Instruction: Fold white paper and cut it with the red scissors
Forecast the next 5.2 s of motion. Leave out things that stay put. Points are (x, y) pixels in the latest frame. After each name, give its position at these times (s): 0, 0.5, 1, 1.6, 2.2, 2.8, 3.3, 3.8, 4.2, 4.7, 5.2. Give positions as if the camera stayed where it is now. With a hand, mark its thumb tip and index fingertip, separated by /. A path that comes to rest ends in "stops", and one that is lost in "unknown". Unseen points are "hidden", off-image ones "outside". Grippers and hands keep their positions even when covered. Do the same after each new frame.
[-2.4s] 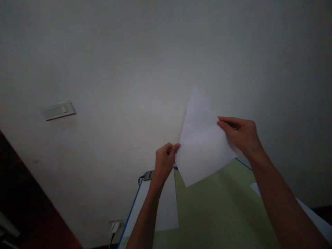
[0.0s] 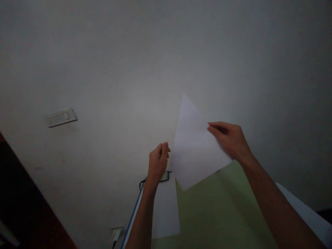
white paper piece with a diagonal edge: (196, 148) (192, 154) (189, 160) (188, 165) (188, 173) (187, 176) stops
left hand: (167, 143)/(169, 154) (173, 145)/(170, 153) (166, 141)/(167, 149) (165, 139)/(164, 144) (162, 139)/(164, 144) (155, 137)/(158, 146) (150, 136)/(153, 147) (149, 137)/(151, 143) (148, 137)/(149, 142) (148, 139)/(149, 141) (155, 135)/(156, 139)
right hand: (208, 128)/(206, 125) (204, 130)/(202, 127) (199, 134)/(196, 132) (195, 138)/(191, 135) (192, 141)/(187, 139) (189, 148)/(184, 147) (189, 150)/(184, 151) (189, 154)/(184, 153) (189, 155)/(184, 153) (189, 158)/(184, 157) (181, 155)/(179, 148)

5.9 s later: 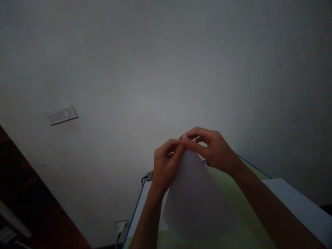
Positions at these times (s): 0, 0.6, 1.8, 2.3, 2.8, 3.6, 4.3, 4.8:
white paper piece with a diagonal edge: (194, 201) (208, 204) (215, 187) (220, 170) (224, 158) (222, 153) (186, 170) (189, 175)
left hand: (185, 143)/(187, 146) (187, 149)/(188, 158) (194, 161)/(191, 168) (195, 164)/(192, 168) (188, 161)/(187, 163) (178, 158)/(177, 159) (169, 149)/(168, 151) (175, 152)/(173, 155)
right hand: (183, 140)/(181, 139) (186, 138)/(187, 141) (209, 118)/(211, 118) (228, 110)/(232, 108) (244, 105)/(248, 102) (252, 104)/(258, 102) (204, 134)/(203, 132) (181, 153)/(181, 155)

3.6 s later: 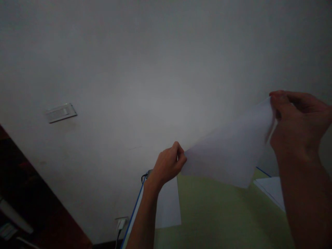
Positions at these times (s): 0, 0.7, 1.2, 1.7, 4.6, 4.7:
white paper piece with a diagonal edge: (233, 150) (192, 169) (197, 175) (199, 174) (161, 174) (171, 174)
left hand: (183, 156)/(182, 157) (173, 146)/(172, 149) (180, 150)/(178, 153) (185, 150)/(184, 149) (141, 141)/(149, 144) (144, 145)/(147, 152)
right hand: (269, 96)/(277, 93) (213, 130)/(211, 128) (187, 150)/(186, 152) (188, 150)/(187, 152) (224, 142)/(226, 146) (227, 138)/(229, 141)

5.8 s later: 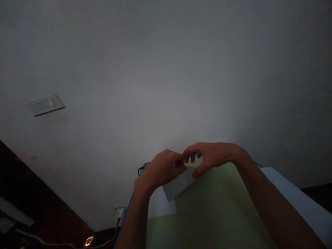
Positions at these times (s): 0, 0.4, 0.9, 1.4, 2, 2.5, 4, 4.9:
white paper piece with a diagonal edge: (179, 183) (187, 192) (219, 234) (217, 224) (215, 218) (212, 212) (209, 227) (209, 230)
left hand: (185, 168)/(183, 172) (177, 158)/(178, 168) (184, 218)/(195, 211) (184, 218)/(195, 215) (186, 221)/(195, 218) (183, 197)/(186, 202) (194, 162)/(193, 163) (182, 159)/(182, 161)
right hand: (195, 179)/(184, 165) (202, 180)/(195, 183) (265, 243)/(237, 225) outside/(244, 236) outside/(247, 237) (227, 224)/(219, 218) (194, 163)/(194, 164) (191, 172)/(193, 174)

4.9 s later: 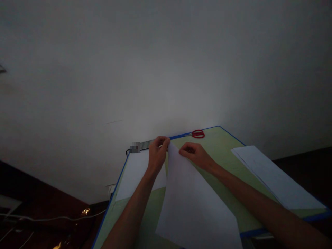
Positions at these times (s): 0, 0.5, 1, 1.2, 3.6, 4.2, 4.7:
white paper piece with a diagonal edge: (193, 206) (182, 199) (181, 160) (178, 159) (176, 143) (190, 132) (184, 148)
left hand: (170, 139)/(169, 142) (160, 136)/(160, 138) (170, 149)/(170, 151) (167, 146)/(167, 146) unknown
right hand: (179, 152)/(180, 154) (177, 165)/(176, 161) (186, 145)/(186, 139) (185, 158)/(182, 142) (183, 157)/(182, 133) (190, 139)/(194, 135) (190, 146)/(190, 131)

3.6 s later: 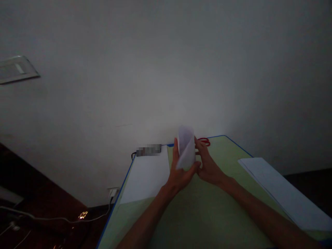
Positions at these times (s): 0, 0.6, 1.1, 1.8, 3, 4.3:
white paper piece with a diagonal edge: (186, 149) (200, 138) (193, 154) (190, 160) (174, 134) (190, 114)
right hand: (191, 163)/(192, 139) (199, 145)/(202, 142) (199, 152)/(198, 137) (198, 152)/(202, 131) (173, 116)/(176, 126) (206, 109)/(202, 107)

